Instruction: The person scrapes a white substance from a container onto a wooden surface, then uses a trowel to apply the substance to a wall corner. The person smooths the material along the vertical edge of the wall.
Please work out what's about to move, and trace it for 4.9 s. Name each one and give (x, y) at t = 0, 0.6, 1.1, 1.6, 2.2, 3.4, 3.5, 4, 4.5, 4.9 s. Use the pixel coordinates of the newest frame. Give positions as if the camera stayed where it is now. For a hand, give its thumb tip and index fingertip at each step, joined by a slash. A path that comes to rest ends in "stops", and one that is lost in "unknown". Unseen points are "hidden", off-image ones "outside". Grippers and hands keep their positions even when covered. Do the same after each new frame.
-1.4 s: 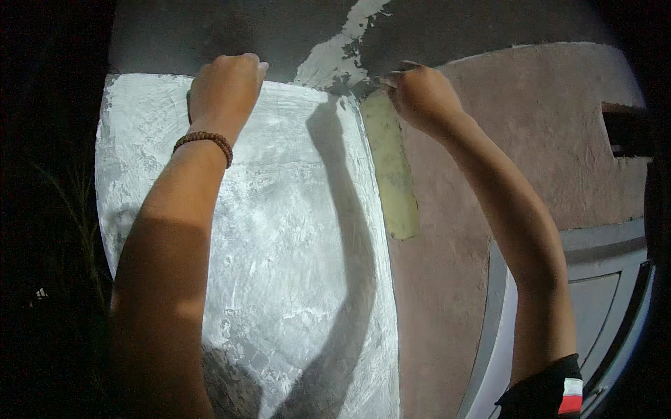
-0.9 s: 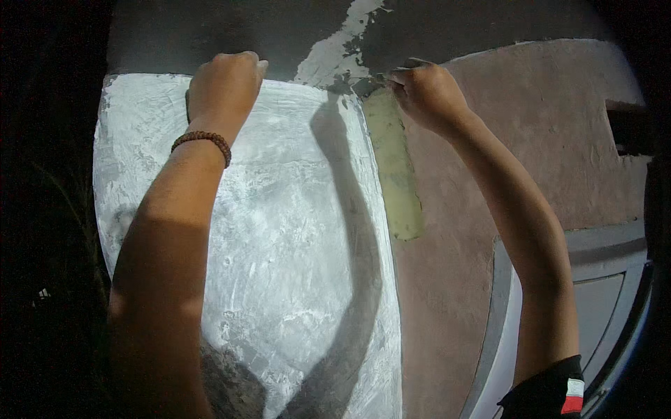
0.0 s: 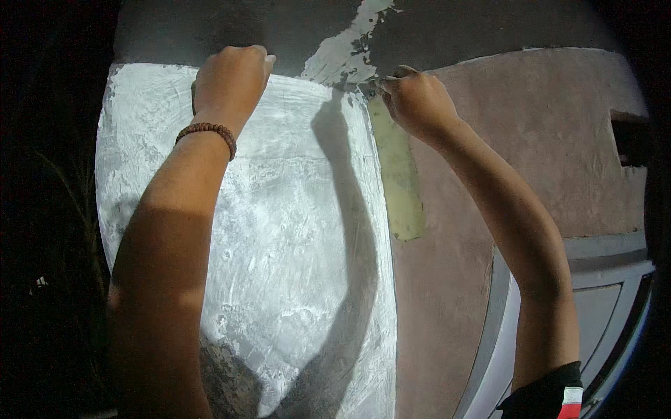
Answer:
metal putty knife: (375, 83) (370, 85) (366, 82) (379, 82) (381, 87) hidden hidden hidden (463, 178) (481, 184)

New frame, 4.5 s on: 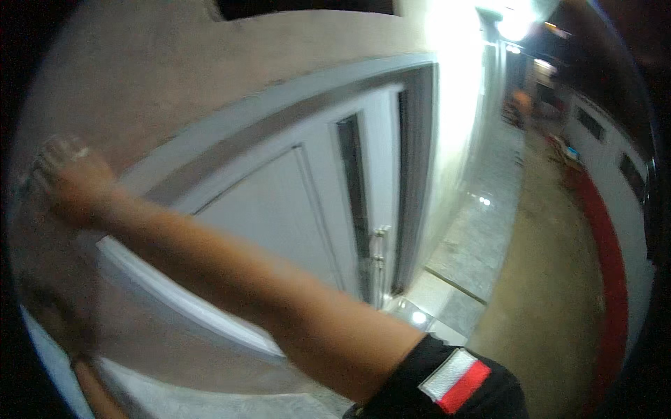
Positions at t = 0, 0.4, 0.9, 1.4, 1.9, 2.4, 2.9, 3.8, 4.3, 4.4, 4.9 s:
metal putty knife: (34, 176) (47, 168) hidden hidden hidden hidden hidden hidden hidden hidden hidden
left hand: (46, 278)/(26, 266) (63, 278)/(32, 266) (69, 281)/(35, 268) stops
right hand: (44, 203)/(39, 172) (81, 176)/(56, 151) unknown

